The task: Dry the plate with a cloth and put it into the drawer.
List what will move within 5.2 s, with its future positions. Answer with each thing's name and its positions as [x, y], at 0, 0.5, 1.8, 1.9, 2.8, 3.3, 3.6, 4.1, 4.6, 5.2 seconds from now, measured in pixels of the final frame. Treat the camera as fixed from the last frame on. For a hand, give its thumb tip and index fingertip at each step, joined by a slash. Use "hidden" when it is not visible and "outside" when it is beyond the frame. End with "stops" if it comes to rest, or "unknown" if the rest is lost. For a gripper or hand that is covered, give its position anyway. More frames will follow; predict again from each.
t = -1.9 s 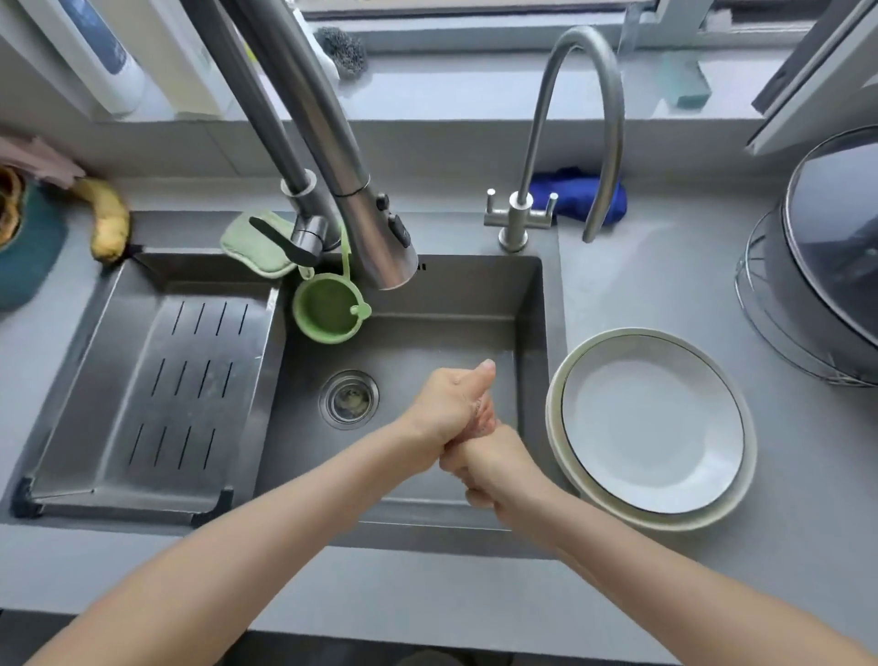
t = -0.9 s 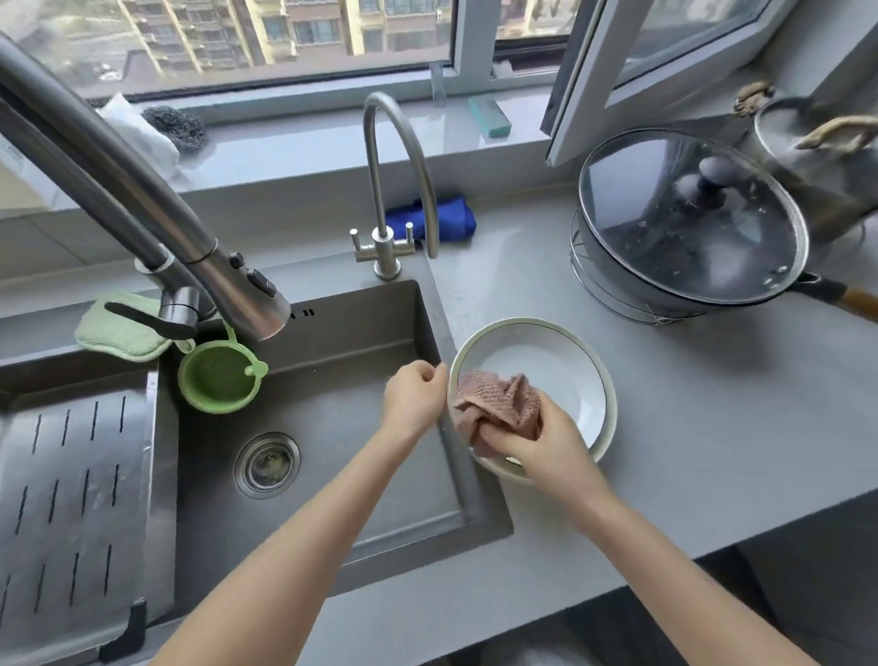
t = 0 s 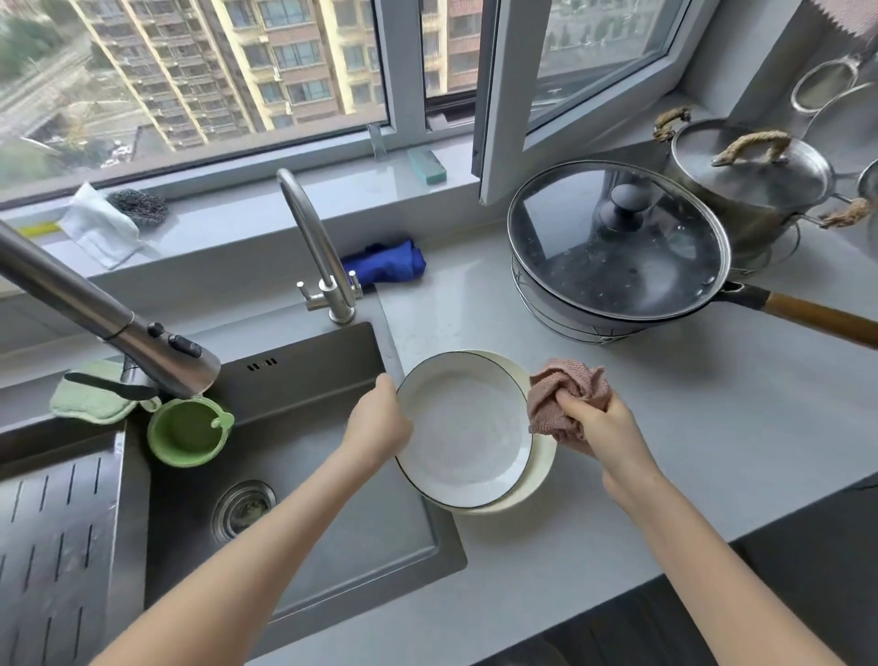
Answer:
pink cloth: [565, 400] [586, 406] [343, 407] [299, 438] [293, 521] [356, 379] [416, 431] [358, 409] [414, 417] [646, 488]
white plate with dark rim: [464, 428] [483, 430] [333, 470] [331, 457] [309, 446] [340, 483] [317, 442] [358, 514] [326, 390] outside
left hand: [387, 411]/[391, 403] [420, 451]/[436, 436] [294, 406]/[279, 449] [285, 389]/[295, 433] [269, 366]/[297, 390] [299, 390]/[308, 435] [277, 394]/[267, 444] [349, 409]/[362, 417] [258, 395]/[276, 378] [590, 504]/[608, 571]
right hand: [554, 393]/[557, 382] [579, 394]/[573, 383] [345, 426]/[331, 389] [284, 452]/[271, 402] [272, 553]/[261, 508] [329, 393]/[349, 322] [391, 423]/[407, 413] [356, 437]/[345, 407] [392, 416]/[410, 401] [614, 530]/[626, 465]

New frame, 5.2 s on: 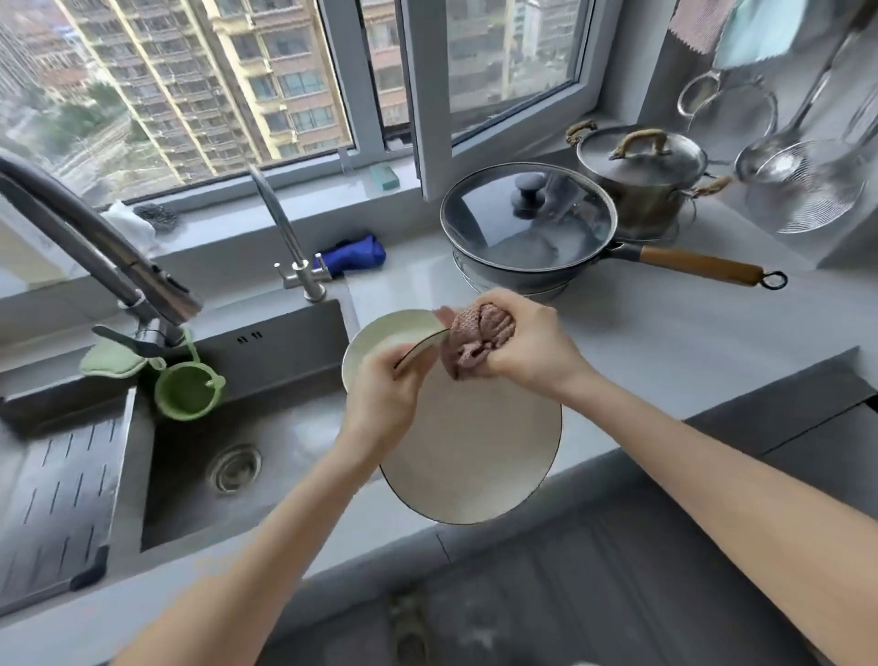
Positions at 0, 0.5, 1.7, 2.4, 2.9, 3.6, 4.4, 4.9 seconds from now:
pink cloth: [477, 338] [585, 463] hidden hidden hidden hidden hidden hidden
white plate with dark rim: [471, 428] [562, 545] hidden hidden hidden hidden hidden hidden
left hand: [436, 346]/[431, 370] [464, 477]/[494, 477] unknown
right hand: [457, 368]/[465, 325] [564, 468]/[610, 402] unknown

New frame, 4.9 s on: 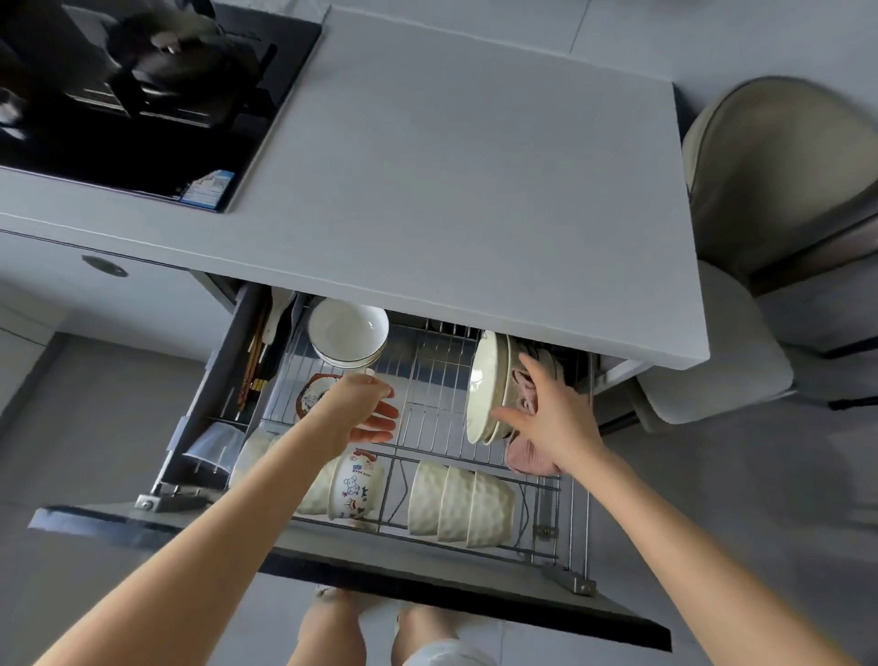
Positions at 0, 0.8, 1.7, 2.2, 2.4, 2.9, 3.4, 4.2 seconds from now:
pink cloth: [530, 426] outside hidden hidden hidden hidden hidden hidden
left hand: [386, 390]/[394, 399] outside outside outside outside unknown

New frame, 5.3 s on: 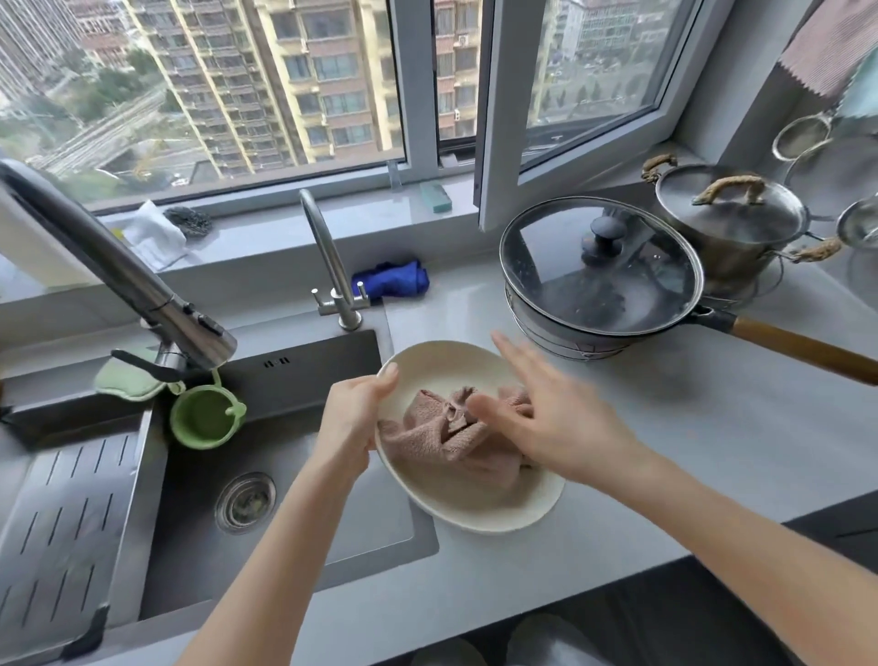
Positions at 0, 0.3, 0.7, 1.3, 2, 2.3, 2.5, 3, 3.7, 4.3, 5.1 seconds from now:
pink cloth: [456, 430] [433, 471] [475, 476] [525, 452] [494, 349] [487, 410] [482, 425] [536, 432] [780, 656] outside hidden
cream plate: [468, 437] [488, 440] [485, 511] [460, 429] [440, 421] [398, 409] [403, 401] [479, 524] outside outside hidden
left hand: [401, 361]/[415, 385] [414, 379]/[429, 393] [433, 412]/[454, 419] [399, 420]/[414, 406] [390, 333]/[380, 370] [323, 371]/[344, 390] [341, 415]/[356, 418] [468, 400]/[437, 427] [583, 599]/[589, 583] outside unknown
right hand: [460, 395]/[484, 331] [398, 468]/[382, 396] [450, 473]/[416, 422] [513, 458]/[529, 434] [481, 361]/[482, 340] [461, 410]/[474, 379] [464, 427]/[487, 404] [546, 454]/[523, 422] [750, 656]/[778, 611] outside unknown

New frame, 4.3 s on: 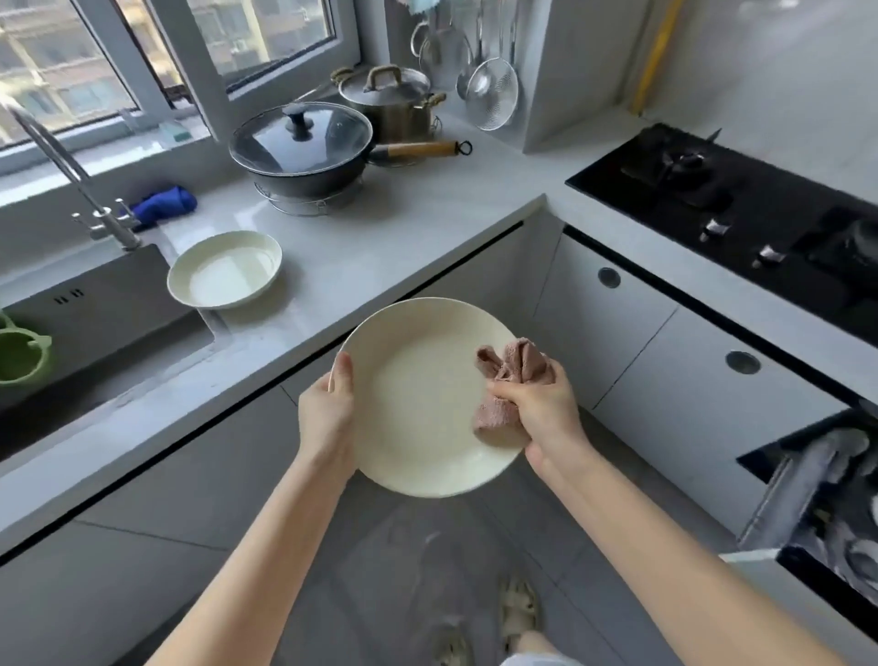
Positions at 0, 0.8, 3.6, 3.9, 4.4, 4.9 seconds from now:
pink cloth: [508, 389] outside outside outside outside [775, 492]
cream plate: [432, 397] outside outside outside outside hidden
left hand: [344, 346]/[373, 374] outside outside outside outside [771, 509]/[743, 499]
right hand: [480, 387]/[511, 357] outside outside outside outside [760, 447]/[738, 420]

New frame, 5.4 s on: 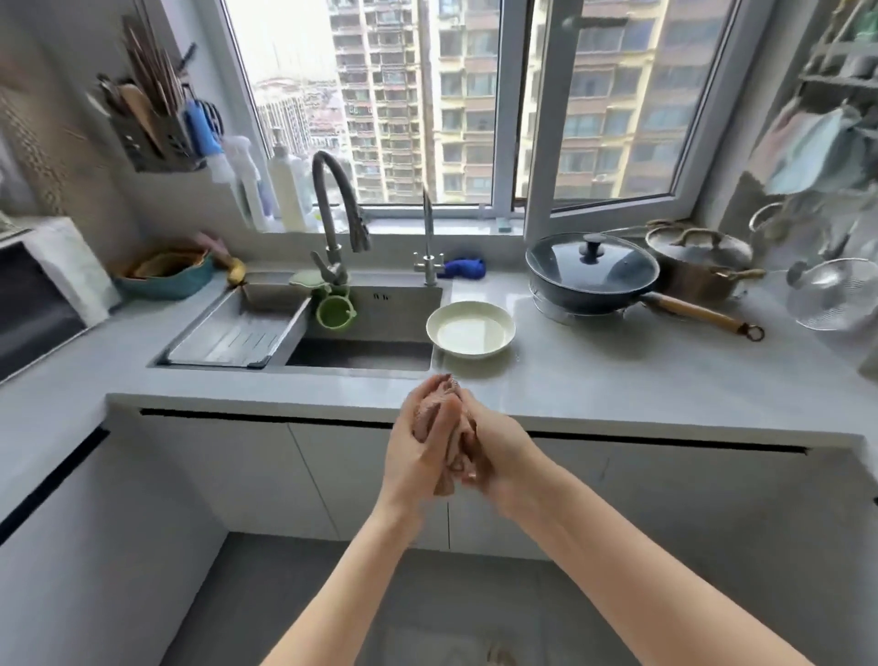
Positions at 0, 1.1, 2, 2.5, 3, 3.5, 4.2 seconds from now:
pink cloth: [447, 433] [370, 263] [388, 299] [384, 302] [420, 288] [496, 289] [447, 284]
cream plate: [471, 328] [471, 328] [471, 328] [471, 328] [471, 328] [465, 330] [378, 303]
left hand: [469, 394]/[457, 377] [376, 238]/[400, 244] [386, 292]/[381, 288] [391, 272]/[394, 289] [412, 287]/[424, 277] [432, 332]/[440, 334] [351, 308]/[361, 306]

